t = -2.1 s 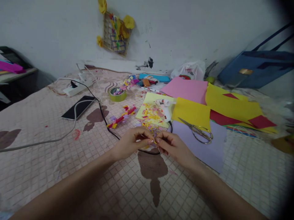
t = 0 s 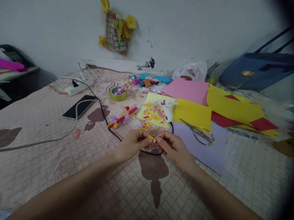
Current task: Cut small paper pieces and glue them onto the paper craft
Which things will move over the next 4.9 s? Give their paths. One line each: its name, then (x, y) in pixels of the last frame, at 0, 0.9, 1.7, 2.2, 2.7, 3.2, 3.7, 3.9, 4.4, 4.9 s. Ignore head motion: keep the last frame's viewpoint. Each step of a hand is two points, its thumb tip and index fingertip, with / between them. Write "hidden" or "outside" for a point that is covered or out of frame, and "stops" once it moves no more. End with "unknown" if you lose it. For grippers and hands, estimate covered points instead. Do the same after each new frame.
left hand: (155, 141)/(152, 143) (156, 143)/(152, 144) (157, 145)/(154, 148) (157, 146)/(155, 148) (157, 145)/(156, 148) (155, 140)/(151, 145) (155, 138)/(152, 144) (154, 140)/(151, 145) (154, 139)/(150, 144) (155, 142)/(152, 145)

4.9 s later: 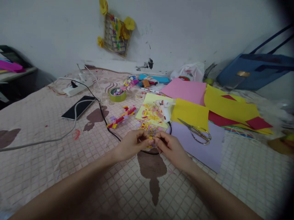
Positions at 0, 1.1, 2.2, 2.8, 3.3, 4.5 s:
gold-handled scissors: (195, 130) (195, 130) (195, 130) (193, 128) (202, 125) (166, 129)
small yellow paper piece: (152, 139) (142, 122) (153, 135) (148, 131) (151, 126) (154, 137)
left hand: (153, 141)/(150, 144) (141, 122)/(139, 125) (152, 135)/(151, 139) (147, 129)/(145, 135) (150, 126)/(147, 129) (154, 136)/(152, 141)
right hand: (154, 139)/(157, 145) (155, 140)/(157, 146) (156, 138)/(156, 140) (186, 127)/(191, 126) (204, 127)/(211, 132) (156, 135)/(157, 139)

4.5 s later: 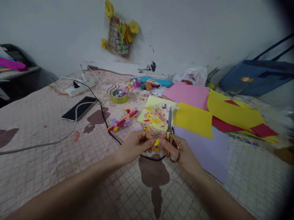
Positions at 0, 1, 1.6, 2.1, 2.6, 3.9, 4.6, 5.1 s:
gold-handled scissors: (170, 134) (162, 147) (167, 145) (172, 130) (173, 126) (181, 125) (171, 132) (170, 135)
small yellow paper piece: (157, 142) (149, 129) (154, 124) (154, 130) hidden (158, 132) (155, 137) (155, 134)
left hand: (158, 142)/(155, 147) (149, 128)/(147, 133) (155, 124)/(152, 127) (155, 128)/(152, 131) (142, 118)/(139, 121) (160, 132)/(156, 136) (156, 137)/(153, 140) (156, 133)/(152, 138)
right hand: (160, 140)/(161, 145) (159, 147)/(161, 161) (163, 148)/(165, 162) (161, 138)/(158, 133) (163, 132)/(164, 135) (173, 128)/(170, 134) (161, 138)/(162, 142) (163, 138)/(166, 149)

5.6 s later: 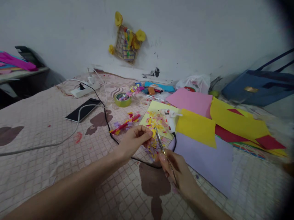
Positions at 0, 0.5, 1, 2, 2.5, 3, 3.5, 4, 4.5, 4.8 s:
right hand: (158, 155)/(165, 167) (157, 157)/(162, 168) (157, 156)/(162, 167) (156, 157)/(162, 168) (157, 156)/(160, 168) (157, 157)/(159, 168) (161, 155)/(159, 167) (160, 155)/(164, 168) (157, 156)/(159, 169) (156, 155)/(159, 168)

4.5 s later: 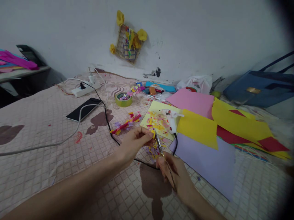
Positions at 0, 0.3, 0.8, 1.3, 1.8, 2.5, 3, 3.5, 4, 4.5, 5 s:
gold-handled scissors: (162, 155) (162, 155) (162, 155) (162, 154) (173, 147) (178, 145) (166, 152) (163, 155) stops
small yellow paper piece: (153, 134) (153, 134) (154, 134) (153, 134) (162, 143) (163, 150) (155, 134) stops
left hand: (155, 134)/(152, 137) (155, 134)/(152, 137) (155, 134)/(152, 137) (155, 134)/(152, 137) (163, 145)/(162, 145) (165, 151)/(161, 156) (155, 135)/(153, 139) (153, 133)/(152, 137) stops
right hand: (158, 157)/(160, 171) (157, 156)/(159, 170) (157, 157)/(160, 170) (156, 158)/(159, 170) (169, 146)/(162, 156) (166, 149)/(167, 156) (163, 154)/(164, 171) (158, 157)/(162, 171) stops

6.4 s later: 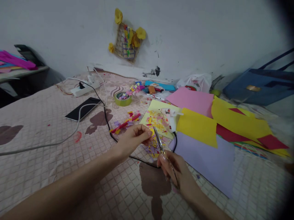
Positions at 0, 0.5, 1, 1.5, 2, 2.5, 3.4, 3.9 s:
gold-handled scissors: (164, 153) (163, 153) (163, 153) (163, 153) (163, 154) (163, 154) (169, 146) (173, 143)
small yellow paper piece: (153, 132) (153, 133) (152, 133) (152, 133) (153, 132) (153, 132) (159, 154) (160, 149)
left hand: (154, 132)/(151, 137) (154, 133)/(151, 136) (153, 133)/(151, 136) (154, 133)/(151, 136) (154, 134)/(151, 136) (154, 133)/(150, 136) (163, 158)/(158, 159) (163, 149)/(159, 151)
right hand: (159, 155)/(162, 169) (158, 156)/(161, 169) (158, 156)/(161, 169) (159, 156)/(161, 169) (158, 155)/(161, 170) (158, 155)/(161, 169) (161, 153)/(162, 156) (162, 149)/(164, 153)

